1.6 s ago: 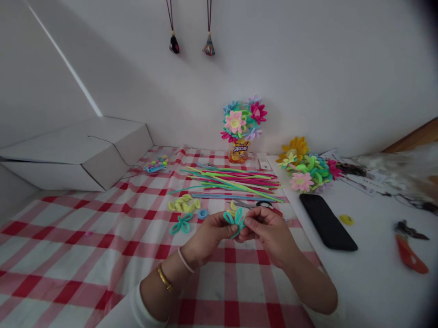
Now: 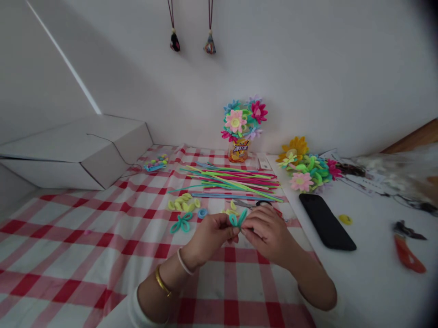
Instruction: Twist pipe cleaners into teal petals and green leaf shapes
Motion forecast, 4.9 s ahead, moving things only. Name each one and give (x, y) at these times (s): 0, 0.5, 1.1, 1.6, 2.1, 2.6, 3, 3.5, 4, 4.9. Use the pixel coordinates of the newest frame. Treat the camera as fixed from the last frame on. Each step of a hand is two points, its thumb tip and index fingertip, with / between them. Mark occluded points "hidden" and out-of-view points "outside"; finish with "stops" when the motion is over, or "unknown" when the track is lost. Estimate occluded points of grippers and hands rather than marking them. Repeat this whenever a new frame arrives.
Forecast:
teal pipe cleaner with three loops: (238, 220) (234, 216) (238, 217) (234, 213) (230, 225) (233, 222) (226, 216) (231, 219) (230, 219) (231, 222)
left hand: (242, 230)/(238, 234) (236, 221)/(232, 228) (242, 222)/(244, 228) (237, 221)/(236, 218) (241, 226)/(239, 231) (241, 231)/(239, 235) (236, 217)/(233, 225) (240, 226)/(236, 231) (239, 225)/(238, 227) (238, 227)/(235, 226)
right hand: (245, 229)/(241, 233) (241, 229)/(237, 219) (250, 211)/(247, 225) (239, 224)/(238, 229) (242, 232)/(242, 244) (242, 232)/(242, 237) (239, 224)/(236, 229) (240, 232)/(245, 238) (244, 221)/(240, 228) (245, 231)/(241, 230)

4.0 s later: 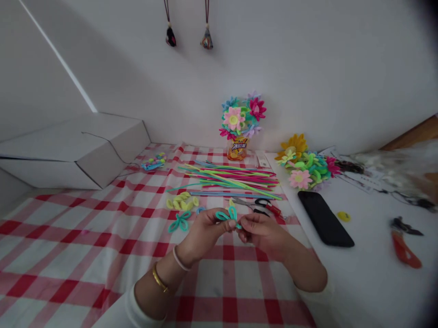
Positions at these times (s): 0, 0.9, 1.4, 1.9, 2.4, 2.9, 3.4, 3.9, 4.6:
teal pipe cleaner with three loops: (229, 217) (230, 220) (232, 222) (232, 217) (235, 218) (236, 213) (238, 218) (242, 224) (243, 230)
left hand: (238, 223)/(237, 225) (237, 225)/(234, 223) (239, 230)/(238, 229) (233, 214)/(233, 216) (235, 218)/(236, 225) (239, 227)/(236, 220) (233, 218)/(229, 219) (237, 230)/(234, 224) (237, 234)/(236, 235)
right hand: (243, 218)/(239, 226) (244, 229)/(240, 228) (240, 231)/(240, 234) (240, 221)/(240, 225) (243, 225)/(242, 229) (239, 225)/(241, 224) (252, 213)/(249, 211) (250, 214)/(249, 221) (254, 214)/(248, 220)

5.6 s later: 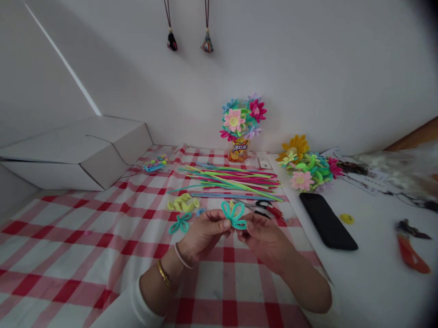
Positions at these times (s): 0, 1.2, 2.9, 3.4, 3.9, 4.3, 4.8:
teal pipe cleaner with three loops: (234, 217) (239, 229) (244, 248) (235, 215) (237, 215) (243, 220) (237, 226)
left hand: (232, 223)/(228, 223) (235, 232)/(233, 234) (237, 248)/(236, 245) (233, 218)/(229, 221) (236, 222)/(230, 221) (236, 226)/(230, 219) (236, 221)/(234, 226)
right hand: (247, 225)/(244, 222) (250, 215)/(248, 221) unknown

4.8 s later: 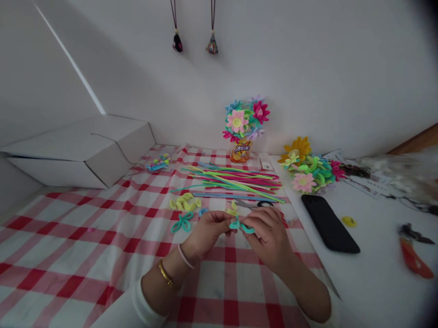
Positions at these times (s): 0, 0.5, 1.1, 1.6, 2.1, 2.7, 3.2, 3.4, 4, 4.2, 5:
teal pipe cleaner with three loops: (240, 226) (243, 227) (242, 229) (243, 230) (242, 229) (241, 226) (237, 216) (236, 217) (239, 223) (236, 215) (237, 217)
left hand: (239, 221)/(237, 226) (241, 233)/(239, 236) (239, 231)/(237, 231) (239, 231)/(240, 231) (238, 231)/(239, 232) (238, 228)/(239, 228) (238, 222)/(239, 223) (240, 225)/(240, 226) (242, 230)/(242, 231) (239, 223)/(237, 225) (239, 224)/(240, 224)
right hand: (246, 227)/(239, 225) (243, 234)/(241, 232) (247, 223)/(245, 228) (254, 219)/(250, 223) (254, 218)/(249, 225) (254, 216)/(250, 222) (245, 221)/(245, 225) (245, 222)/(247, 226) (245, 222)/(250, 230) (250, 217)/(248, 223) (254, 212)/(248, 217)

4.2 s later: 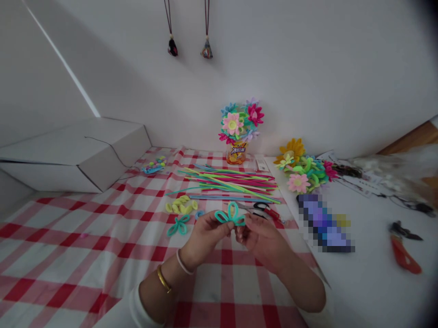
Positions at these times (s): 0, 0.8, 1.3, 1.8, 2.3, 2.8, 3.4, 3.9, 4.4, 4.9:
teal pipe cleaner with three loops: (231, 217) (232, 219) (237, 227) (240, 236) (237, 248) (238, 230) (231, 217) (241, 214) stops
left hand: (234, 225)/(233, 227) (234, 226)/(235, 226) (230, 220)/(227, 235) (236, 232)/(236, 230) (235, 241)/(235, 240) (231, 229)/(231, 229) (230, 222)/(223, 216) (236, 224)/(230, 221) (231, 220)/(230, 216) (232, 218)/(232, 216)
right hand: (245, 219)/(243, 225) (249, 213)/(243, 219) (246, 217)/(243, 217) (243, 221)/(245, 223) (243, 228)/(244, 232) (250, 212)/(241, 218) (238, 219)/(240, 213) (236, 217)/(233, 215) (236, 224)/(236, 223) (240, 222)/(238, 222)

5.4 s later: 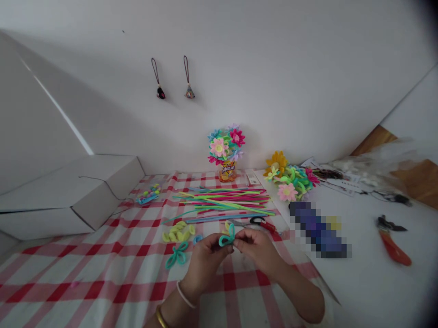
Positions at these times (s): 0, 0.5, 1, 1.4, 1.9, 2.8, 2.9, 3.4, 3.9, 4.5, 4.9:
teal pipe cleaner with three loops: (228, 237) (228, 242) (229, 240) (235, 243) (228, 238) (227, 242) (227, 243) (228, 243) (224, 247) (224, 255) (225, 250)
left hand: (235, 247)/(233, 241) (231, 252)/(237, 245) (226, 249)/(231, 227) (224, 258)/(237, 232) (229, 240)/(224, 225) (222, 238)/(221, 225) (222, 240)/(222, 226) (226, 242)/(220, 224) (224, 240)/(222, 229) (226, 243)/(225, 238) (225, 244)/(224, 238)
right hand: (235, 242)/(233, 244) (235, 241)/(232, 245) (236, 241)/(237, 248) (237, 243)/(244, 251) (234, 240)/(233, 243) (232, 244)/(233, 246) (232, 243)/(234, 246) (233, 241)/(233, 245) (231, 249)/(231, 253) (230, 254)/(231, 259) (231, 249)/(231, 251)

